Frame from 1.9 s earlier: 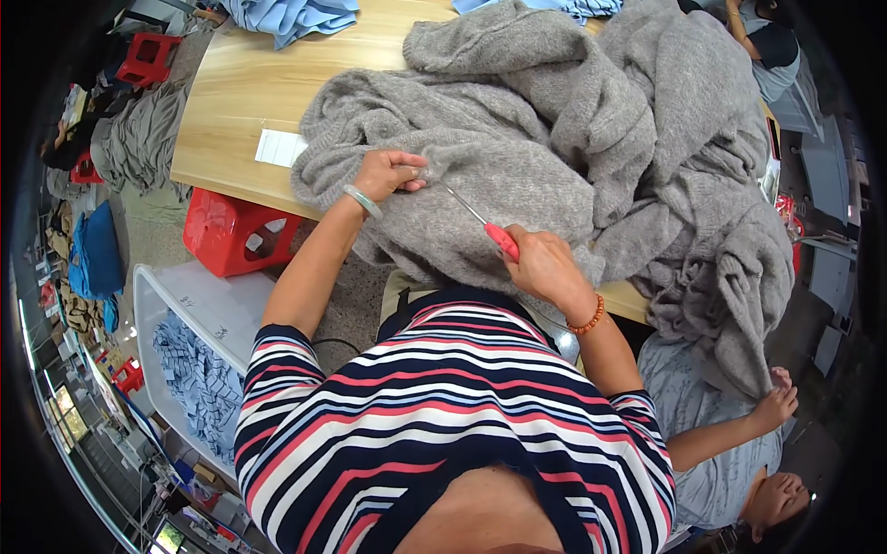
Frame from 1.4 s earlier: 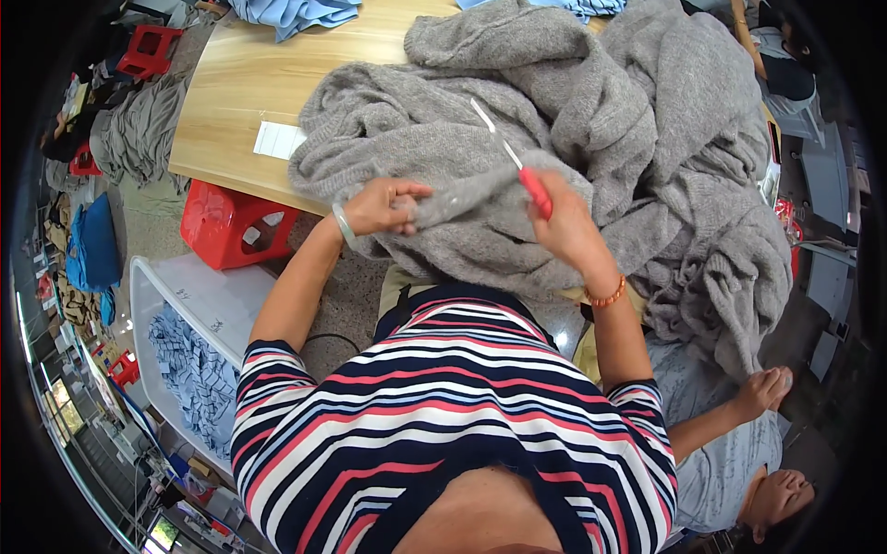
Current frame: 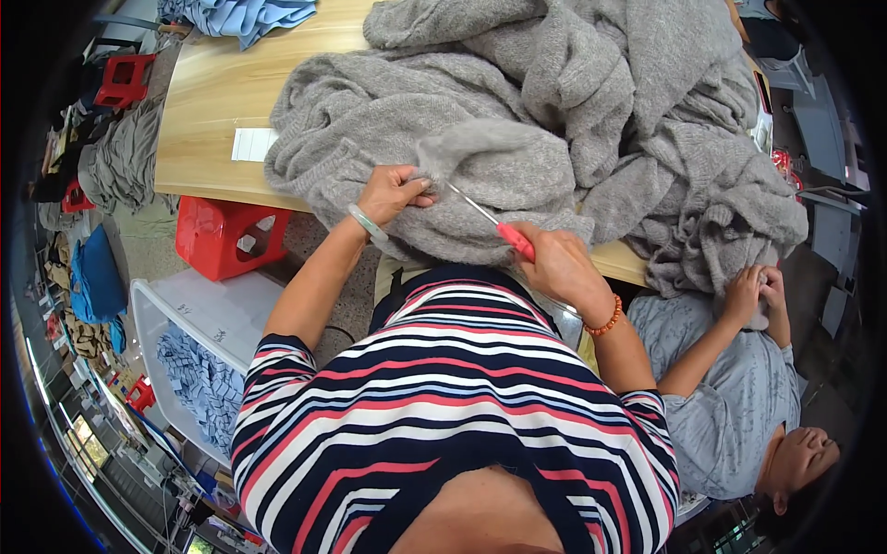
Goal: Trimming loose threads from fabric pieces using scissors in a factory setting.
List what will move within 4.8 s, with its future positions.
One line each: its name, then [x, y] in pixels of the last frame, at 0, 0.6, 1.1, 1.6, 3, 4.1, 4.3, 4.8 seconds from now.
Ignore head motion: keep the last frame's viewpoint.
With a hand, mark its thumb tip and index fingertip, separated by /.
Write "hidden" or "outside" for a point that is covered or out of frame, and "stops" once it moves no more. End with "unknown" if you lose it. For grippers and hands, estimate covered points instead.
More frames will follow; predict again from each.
red-handled scissors: [499, 224] [535, 211] [534, 237] [538, 185] [457, 220] [470, 208] [493, 181] [508, 167]
gray knit cardigan: [430, 159] [429, 157] [421, 157] [411, 155] [410, 156] [403, 146] [416, 151] [421, 153]
left hand: [427, 184]/[434, 181] [433, 221]/[431, 212] [469, 170]/[468, 167] [333, 132]/[322, 121] [387, 187]/[386, 170] [385, 210]/[385, 209] [312, 120]/[305, 115] [319, 124]/[307, 111]
right hand: [516, 261]/[512, 237] [544, 240]/[542, 215] [547, 266]/[542, 241] [547, 211]/[543, 184] [486, 237]/[481, 221] [483, 232]/[470, 191] [505, 208]/[493, 171] [520, 194]/[511, 161]

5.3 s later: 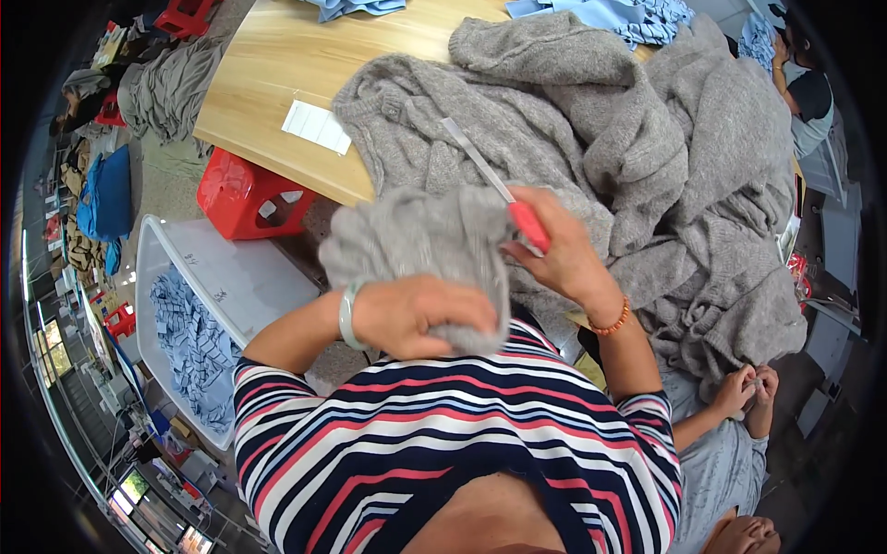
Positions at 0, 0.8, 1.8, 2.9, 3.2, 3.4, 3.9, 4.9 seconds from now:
red-handled scissors: [510, 202] [682, 201] [478, 233] [533, 249] [539, 262] [532, 260] [505, 260] [491, 157]
gray knit cardigan: [450, 201] [474, 185] [479, 185] [481, 181] [479, 178] [481, 178] [472, 175] [462, 180]
left hand: [449, 338]/[484, 318] [321, 125]/[335, 103] [404, 165]/[409, 159] [463, 143]/[474, 139] [447, 135]/[472, 137] [463, 151]/[484, 154] [413, 175]/[409, 174] [392, 74]/[395, 72]
right hand: [516, 242]/[516, 192] [642, 219]/[649, 184] [495, 255]/[503, 245] [542, 279]/[543, 251] [549, 288]/[552, 264] [547, 291]/[546, 264] [521, 274]/[511, 243] [503, 186]/[506, 165]

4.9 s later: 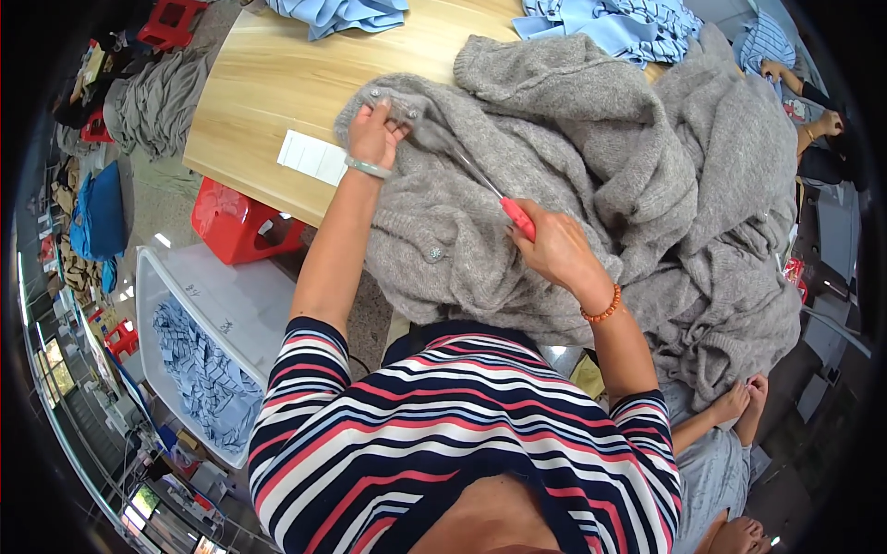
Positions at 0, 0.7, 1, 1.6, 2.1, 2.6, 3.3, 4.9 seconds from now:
red-handled scissors: [503, 199] [499, 208] [518, 221] [521, 236] [511, 234] [527, 160] [574, 239] [685, 274]
gray knit cardigan: [471, 215] [467, 214] [466, 213] [467, 213] [469, 210] [468, 203] [467, 209] [503, 259]
left hand: [394, 103]/[396, 99] [430, 123]/[435, 125] [448, 150]/[456, 151] [451, 164]/[460, 161] [420, 137]/[422, 139] [403, 107]/[401, 113] [351, 236]/[348, 222] [431, 312]/[451, 294]
right hand: [516, 231]/[519, 206] [515, 240]/[516, 215] [531, 250]/[534, 226] [532, 266]/[536, 243] [524, 262]/[524, 233] [522, 201]/[531, 170] [571, 273]/[570, 237] [639, 295]/[658, 257]

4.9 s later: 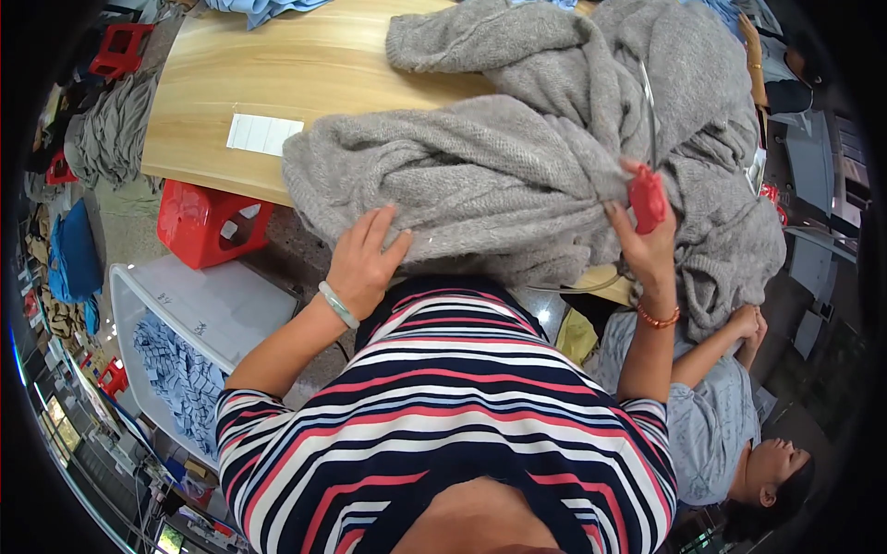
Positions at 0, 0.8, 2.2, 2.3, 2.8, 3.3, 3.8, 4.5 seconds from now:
red-handled scissors: [649, 173] [562, 208] [483, 301] [486, 290] [530, 269] [513, 284] [531, 260] [540, 281]
left hand: [387, 259]/[405, 237] [415, 269]/[416, 246] [403, 239]/[409, 226] [401, 239]/[408, 226] [456, 236]/[458, 225] [437, 237]/[446, 227] [460, 201]/[459, 179] [458, 201]/[462, 200]
right hand: [603, 203]/[615, 160] [560, 235]/[565, 202] [509, 317]/[497, 287] [510, 314]/[499, 284] [545, 299]/[538, 267] [533, 311]/[525, 281] [543, 288]/[540, 258] [557, 306]/[554, 277]

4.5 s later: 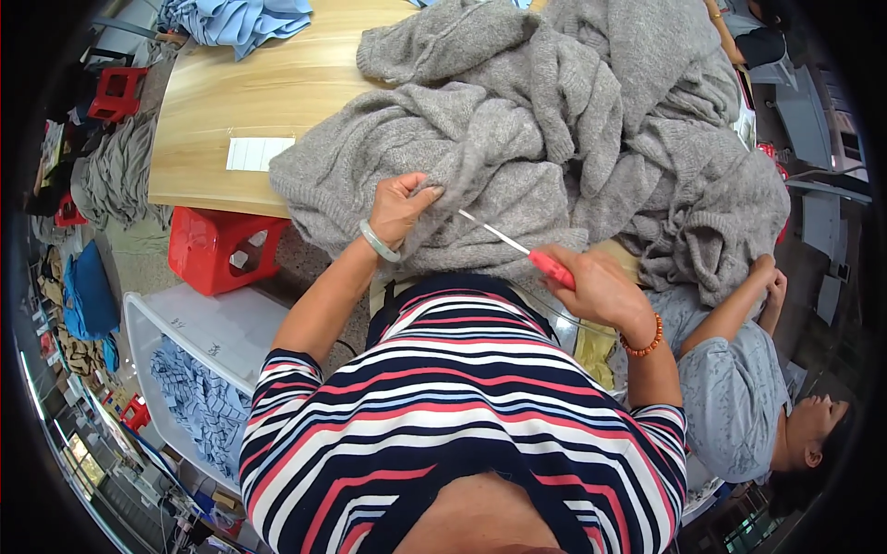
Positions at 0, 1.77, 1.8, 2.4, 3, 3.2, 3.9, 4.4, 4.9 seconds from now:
red-handled scissors: [531, 255] [581, 209] [584, 206] [611, 123] [502, 99] [556, 153] [659, 200] [642, 181] [550, 184]
gray knit cardigan: [427, 177] [463, 176] [463, 176] hidden hidden hidden hidden hidden hidden
gray knit cardigan: [538, 66] [521, 87] [522, 88] [478, 176] [474, 168] [500, 185] [544, 188] stops
gray knit cardigan: [644, 48] [644, 48] [644, 48] [644, 48] [644, 48] [644, 48] [652, 14] [477, 104] [407, 99]
left hand: [442, 190]/[446, 189] [417, 67]/[416, 34] [422, 66]/[423, 36] [324, 243]/[338, 206] [443, 159]/[437, 130] [476, 150]/[476, 130] [604, 44]/[614, 22] [356, 149]/[368, 91] [429, 175]/[431, 114]
right hand: [551, 278]/[545, 250] [576, 236]/[590, 203] [578, 236]/[592, 204] [607, 150]/[622, 113] [513, 123]/[514, 114] [556, 178]/[560, 159] [651, 215]/[665, 196] [631, 201]/[643, 175] [550, 213]/[558, 178]

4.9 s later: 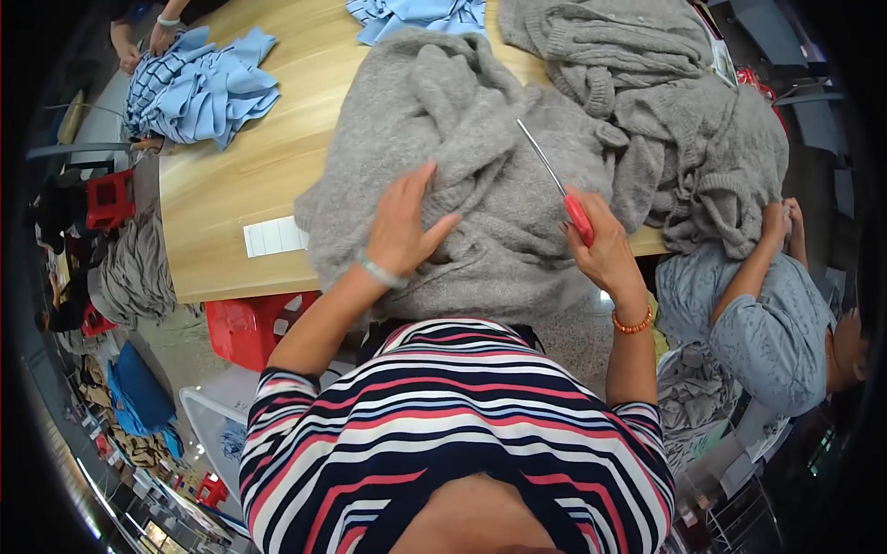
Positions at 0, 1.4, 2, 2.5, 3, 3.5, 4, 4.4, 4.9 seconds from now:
red-handled scissors: [565, 197] [541, 280] [546, 247] [540, 226] [528, 189] [526, 164] [516, 197] [506, 211] [531, 198]
gray knit cardigan: [409, 159] [412, 150] [421, 139] [409, 121] [398, 121] [392, 125] [389, 130] [384, 138] [374, 152]
left hand: [450, 221]/[435, 163] [476, 228]/[488, 209] [480, 201]/[485, 179] [466, 141]/[464, 119] [433, 115]/[434, 111] [421, 115]/[428, 111] [421, 115]/[427, 108] [421, 119]/[423, 113] [371, 284]/[351, 240]
right hand: [572, 225]/[571, 189] [561, 307]/[556, 273] [563, 282]/[560, 245] [562, 260]/[553, 223] [551, 222]/[540, 190] [547, 195]/[541, 168] [538, 234]/[524, 207] [531, 236]/[522, 208] [547, 225]/[540, 196]

